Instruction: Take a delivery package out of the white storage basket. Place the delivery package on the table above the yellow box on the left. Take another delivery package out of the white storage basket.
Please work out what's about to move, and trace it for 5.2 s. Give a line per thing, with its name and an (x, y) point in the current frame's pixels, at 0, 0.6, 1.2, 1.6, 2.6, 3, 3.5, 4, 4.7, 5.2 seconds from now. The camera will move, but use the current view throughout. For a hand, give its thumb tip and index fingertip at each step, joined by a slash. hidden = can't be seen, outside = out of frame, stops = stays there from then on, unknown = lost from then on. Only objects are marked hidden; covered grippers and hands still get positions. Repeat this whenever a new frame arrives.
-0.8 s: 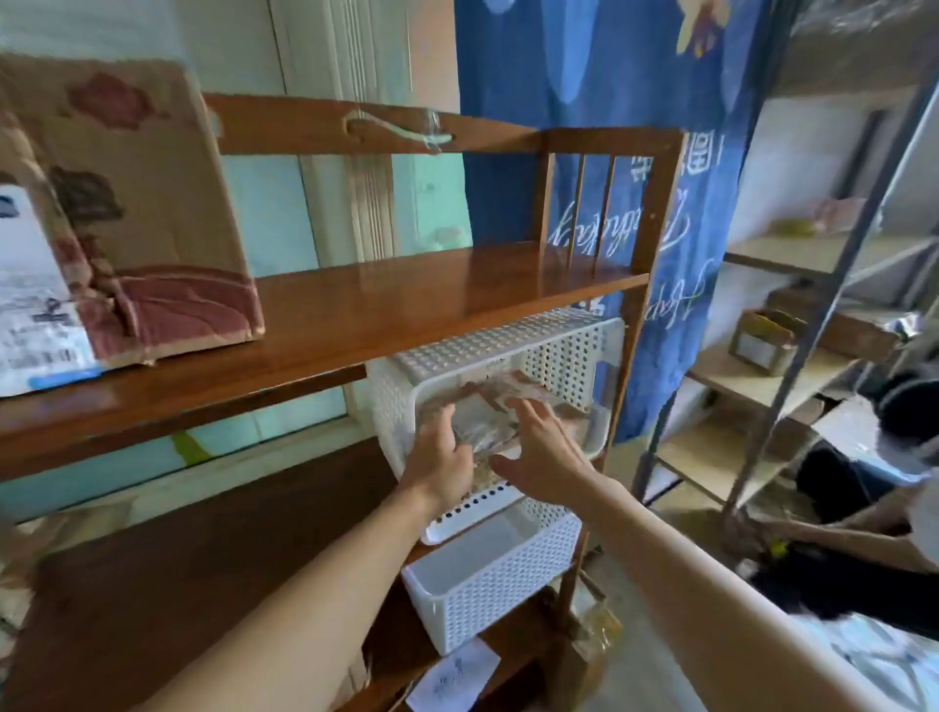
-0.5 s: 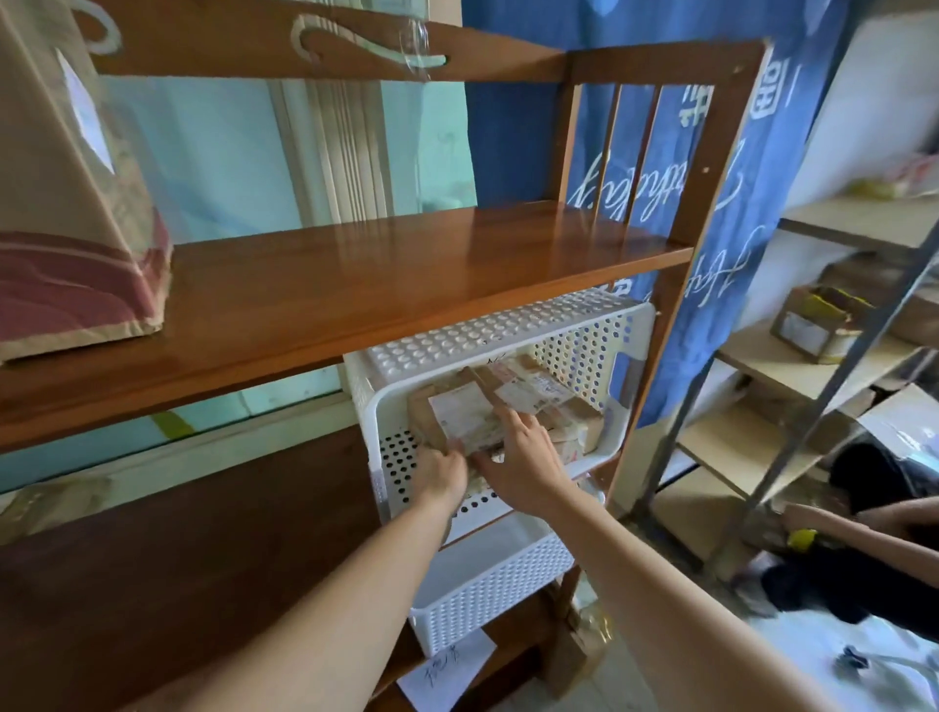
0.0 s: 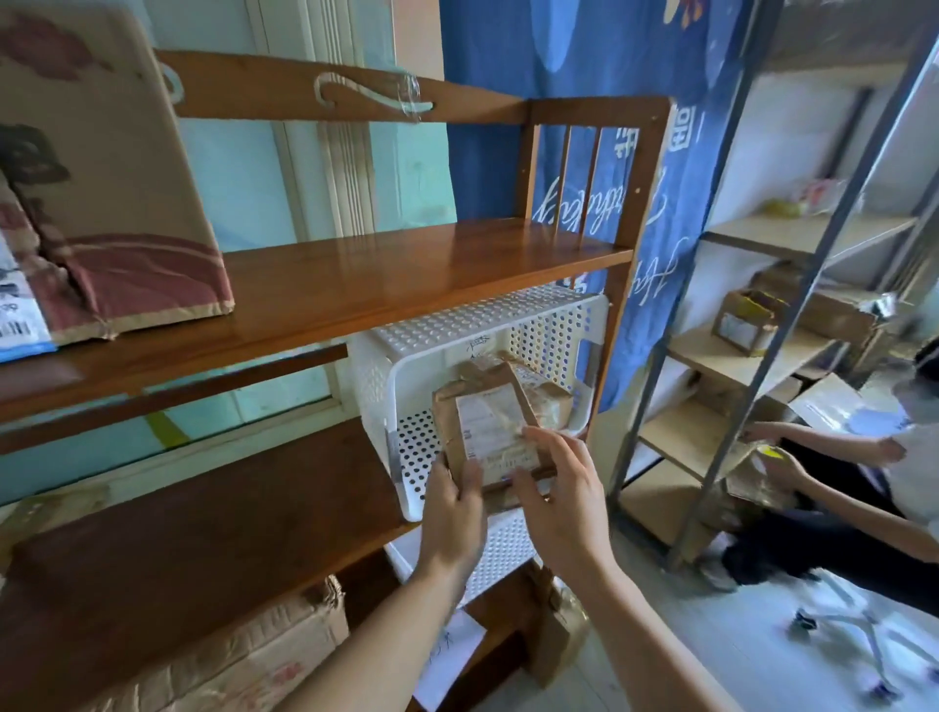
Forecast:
crumpled brown taped package: (491, 433) outside hidden hidden hidden hidden hidden hidden hidden hidden
left hand: (476, 452)/(474, 438) outside unknown
right hand: (515, 472)/(519, 432) outside unknown

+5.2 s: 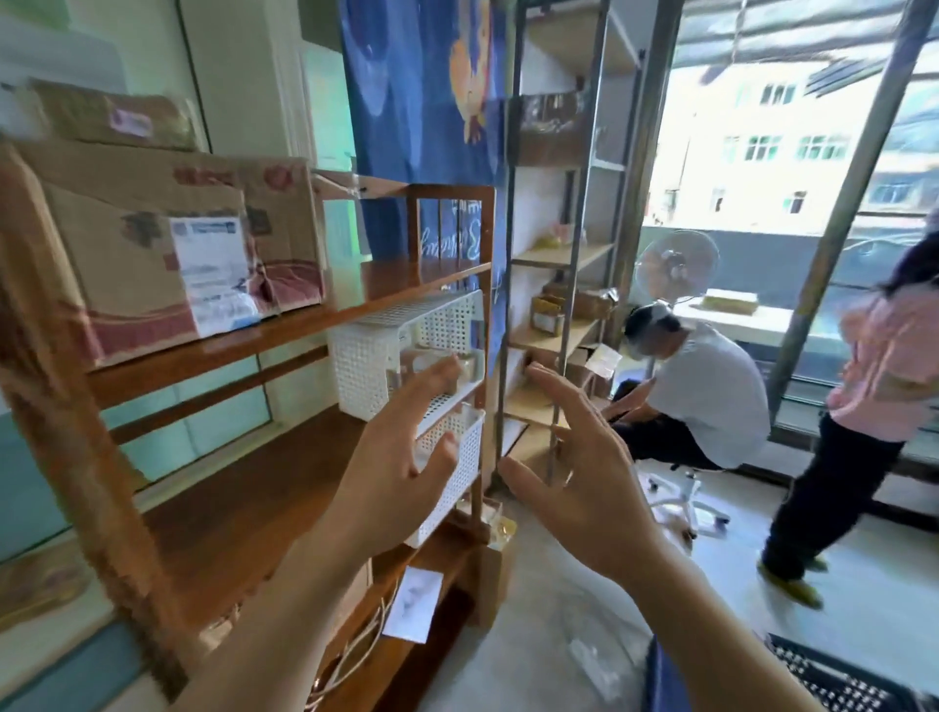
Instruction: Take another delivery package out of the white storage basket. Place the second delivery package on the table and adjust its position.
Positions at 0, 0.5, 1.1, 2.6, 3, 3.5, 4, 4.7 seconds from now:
oblong cardboard package with red-printed tape: (436, 367) (436, 367) (440, 357) (147, 480) hidden hidden hidden hidden
left hand: (455, 428)/(463, 365) (457, 344)/(456, 324) (448, 355)/(417, 352) outside unknown
right hand: (501, 461)/(523, 365) (476, 356)/(484, 321) (453, 356)/(457, 350) (273, 431)/(253, 393) unknown

